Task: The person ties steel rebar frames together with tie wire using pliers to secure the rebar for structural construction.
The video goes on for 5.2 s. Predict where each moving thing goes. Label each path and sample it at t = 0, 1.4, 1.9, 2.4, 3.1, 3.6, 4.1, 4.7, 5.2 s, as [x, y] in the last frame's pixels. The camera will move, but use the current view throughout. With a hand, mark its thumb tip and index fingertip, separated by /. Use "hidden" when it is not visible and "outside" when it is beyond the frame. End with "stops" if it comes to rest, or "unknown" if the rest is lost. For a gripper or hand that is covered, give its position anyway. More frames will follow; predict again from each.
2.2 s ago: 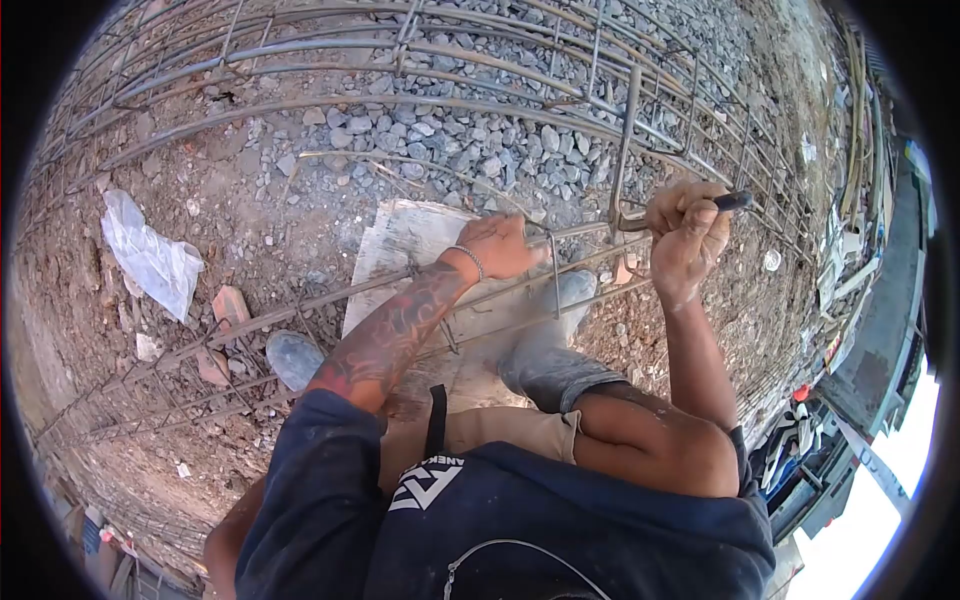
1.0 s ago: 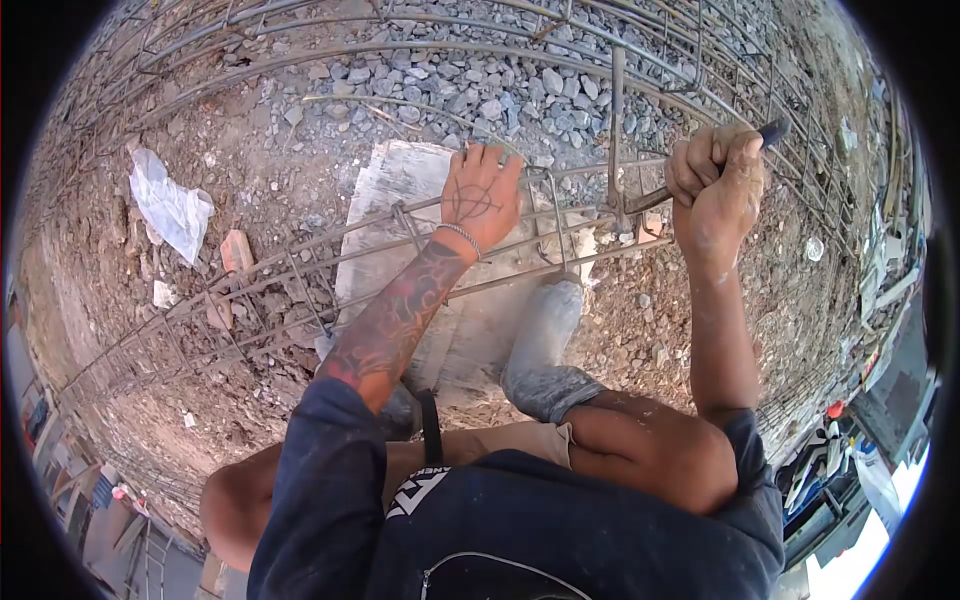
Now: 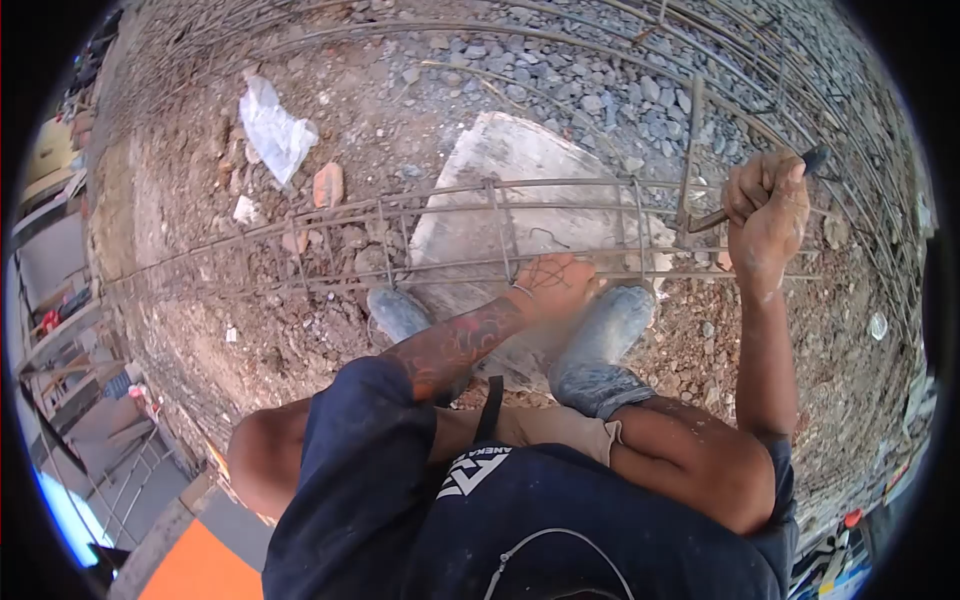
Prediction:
long-handled steel pliers: [705, 207] [610, 110] [610, 105] [602, 112] [663, 277] [709, 211] [630, 178] [670, 224] [714, 246]
narrow rebar cage: [498, 232] [503, 251] stops
left hand: [595, 282]/[579, 280] [624, 82]/[650, 98] [637, 85]/[654, 95] [599, 101]/[624, 98] [676, 254]/[658, 242] [727, 243]/[702, 221] [674, 147]/[673, 170] [683, 232]/[665, 211] [716, 263]/[712, 244]
right hand: [803, 159]/[772, 185] [606, 50]/[624, 87] [597, 62]/[641, 33] [584, 55]/[611, 51] [649, 289]/[678, 309] [758, 196]/[768, 176] [693, 196]/[687, 184] [703, 103]/[692, 188] [714, 267]/[736, 266]

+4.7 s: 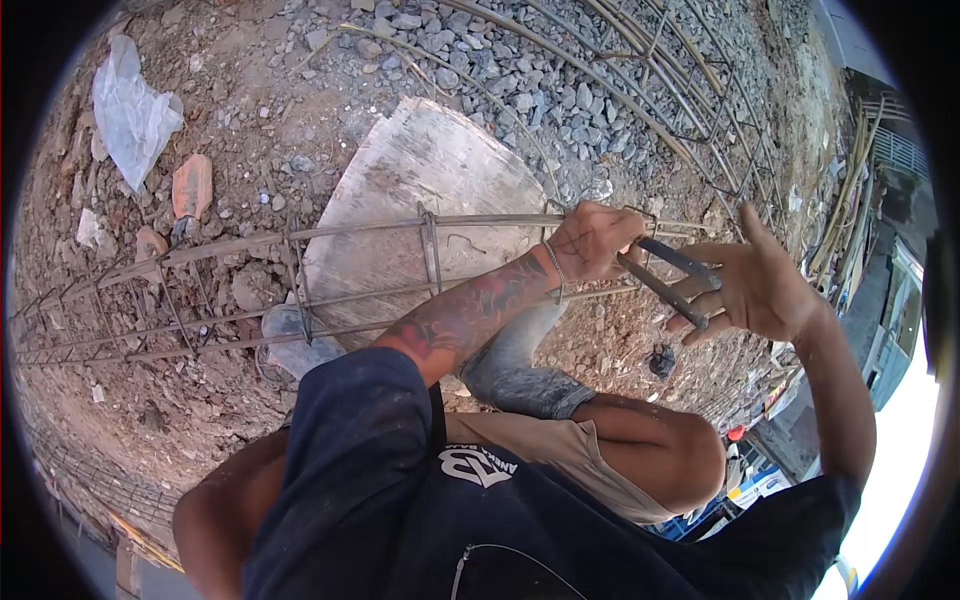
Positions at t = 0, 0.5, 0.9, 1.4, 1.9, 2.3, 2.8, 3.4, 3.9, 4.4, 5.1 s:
long-handled steel pliers: [645, 262] [655, 266] [615, 314] [608, 267] [642, 286] [667, 295] [667, 295] [634, 276] [695, 309] [722, 176] [698, 176]
left hand: [638, 259]/[628, 242] [648, 277]/[645, 260] [616, 289]/[605, 287] [577, 223]/[588, 206] [583, 222]/[584, 213] [588, 221]/[587, 213] [579, 213]/[575, 214] [594, 230]/[592, 211] [683, 353]/[706, 331] [703, 150]/[707, 163] [662, 130]/[672, 151]
right hand: [740, 204]/[677, 240] [653, 284]/[667, 281] [608, 320]/[613, 311] [602, 294]/[596, 317] [629, 296]/[647, 277] [586, 211]/[577, 211] [587, 257]/[595, 256] [599, 283]/[630, 262] [692, 293]/[661, 287] [710, 165]/[708, 167] [693, 162]/[688, 159]

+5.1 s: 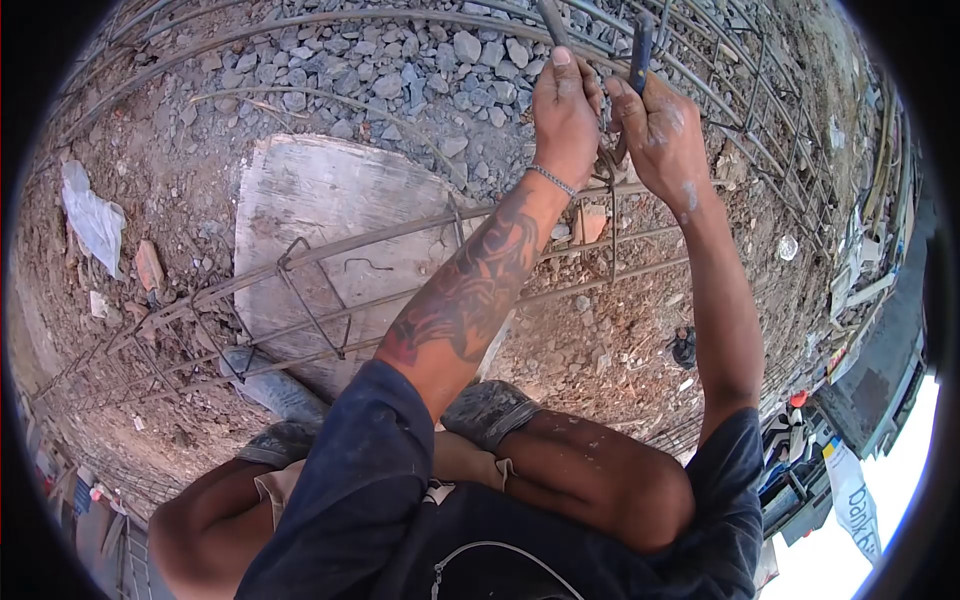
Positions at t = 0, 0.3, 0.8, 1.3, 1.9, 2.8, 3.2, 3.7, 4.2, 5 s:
long-handled steel pliers: [609, 108] [591, 121] [614, 210] [590, 167] [575, 127] [654, 292] [652, 295] [666, 275] [635, 306] [640, 258]
left hand: [554, 53]/[590, 80] [582, 125]/[577, 136] [583, 239]/[552, 244] [552, 109]/[563, 121] [600, 132]/[602, 108] [667, 275]/[655, 261] [634, 241]/[623, 225] [577, 230]/[569, 216] [625, 266]/[633, 294] [626, 241]/[644, 262]
right hand: [611, 87]/[609, 85] [596, 94]/[596, 95] [623, 147]/[630, 160] [612, 127]/[612, 131] [533, 77]/[563, 40] [761, 331]/[687, 290] [639, 339]/[669, 359] [672, 303]/[679, 305] [657, 327]/[652, 335] [675, 240]/[679, 252]

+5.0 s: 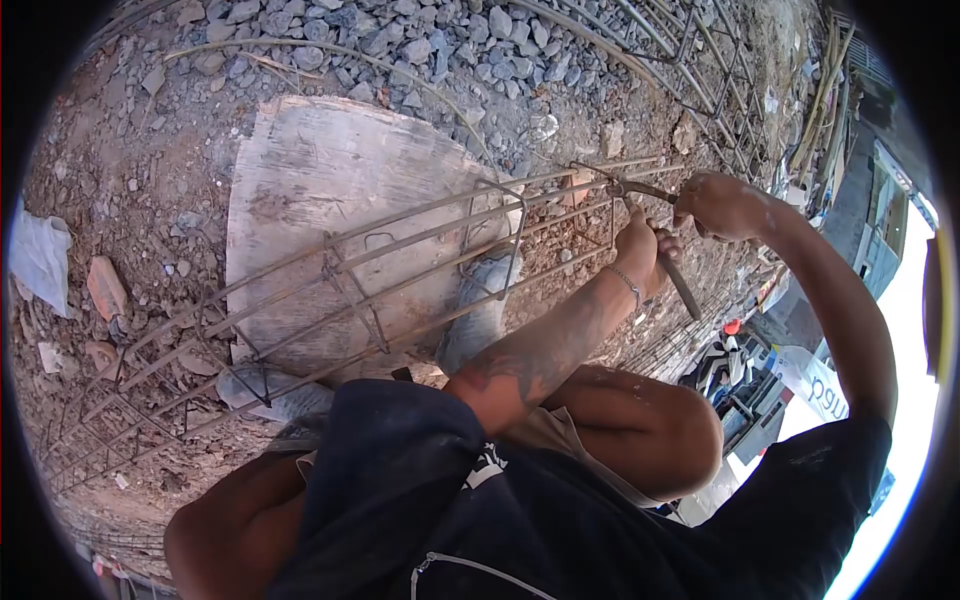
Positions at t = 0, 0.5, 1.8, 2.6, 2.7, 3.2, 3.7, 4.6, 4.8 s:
long-handled steel pliers: [660, 222] [673, 202] [630, 259] [602, 305] [597, 297] [564, 291] stops
left hand: [630, 205]/[651, 223] [641, 155]/[656, 163] [589, 207]/[576, 192] [607, 168]/[592, 168] [609, 167]/[597, 167] [621, 202]/[625, 194] [603, 180]/[604, 173] [633, 131]/[631, 118] [564, 54]/[577, 14]
right hand: [684, 209]/[680, 216] [663, 174]/[663, 197] [625, 290]/[621, 309] [590, 304]/[584, 295] [575, 307]/[579, 299] [631, 214]/[632, 203] [606, 219]/[614, 207] [642, 213]/[643, 212] [577, 264]/[595, 266]

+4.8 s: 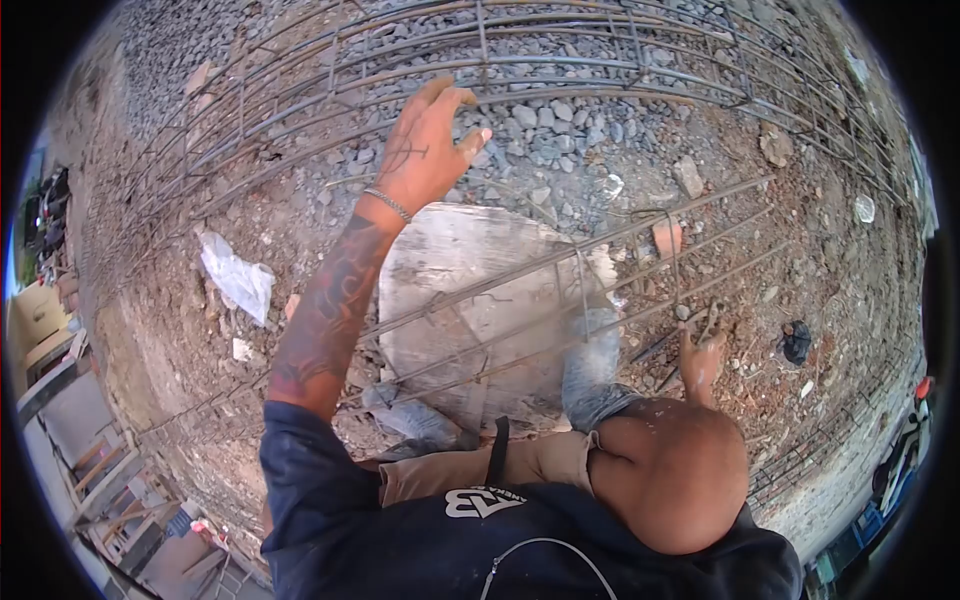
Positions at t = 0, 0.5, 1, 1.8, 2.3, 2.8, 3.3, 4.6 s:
long-handled steel pliers: [670, 345] [678, 347] [487, 294] [558, 416] [507, 412] [512, 427] [472, 421] [493, 434]
narrow rebar cage: [465, 333] [465, 333] [465, 333] [454, 340] [455, 336] [455, 337] [451, 338] [449, 347]
left hand: [478, 137]/[466, 110] [266, 350]/[254, 330] [387, 359]/[379, 303] [439, 394]/[432, 324] [444, 385]/[432, 333] [443, 384]/[430, 340] [444, 382]/[426, 337] [498, 402]/[496, 399]
right hand: [681, 315]/[707, 317] [667, 328]/[683, 329] [536, 346]/[589, 360] [539, 444]/[550, 442] [517, 437]/[512, 428] [518, 426]/[506, 416] [463, 409]/[457, 423] [484, 426]/[483, 431]

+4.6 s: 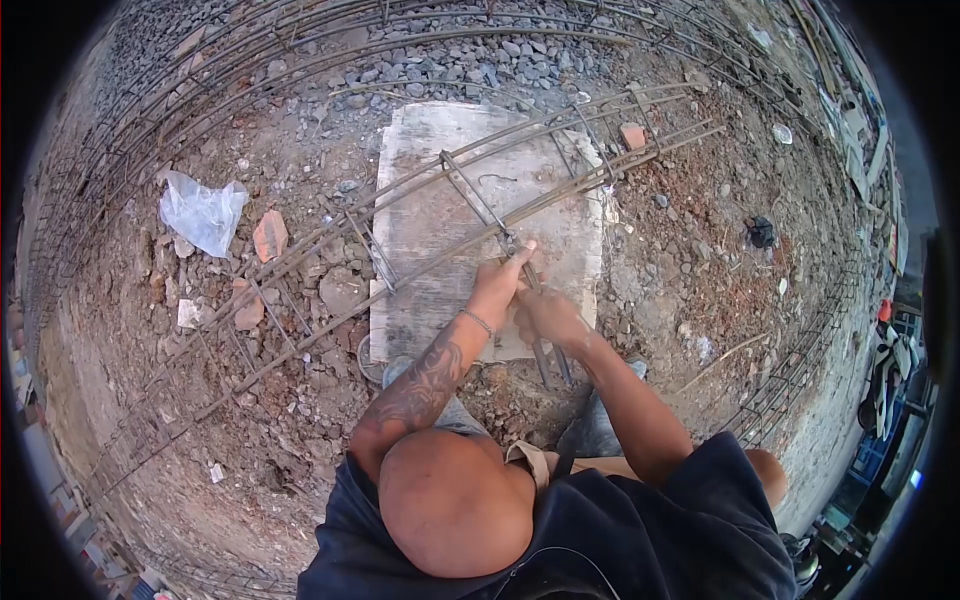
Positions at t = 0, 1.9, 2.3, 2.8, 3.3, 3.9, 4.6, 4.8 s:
long-handled steel pliers: [534, 300] [568, 217] [488, 271] [561, 254] [553, 259] [555, 257] [559, 274] [557, 274]
narrow rebar cage: [474, 195] [470, 176] stops
left hand: [536, 248]/[527, 263] [434, 249]/[424, 182] [426, 240]/[423, 178] [438, 246]/[431, 186] [437, 244]/[430, 181] [439, 248]/[429, 182] [495, 213]/[499, 207] [494, 208]/[494, 203]
right hand: [522, 290]/[516, 311] [592, 235]/[617, 237] [494, 289]/[501, 317] [563, 275]/[589, 287] [558, 289]/[574, 308] [570, 296]/[582, 310] [569, 305]/[569, 296] [570, 288]/[577, 269]

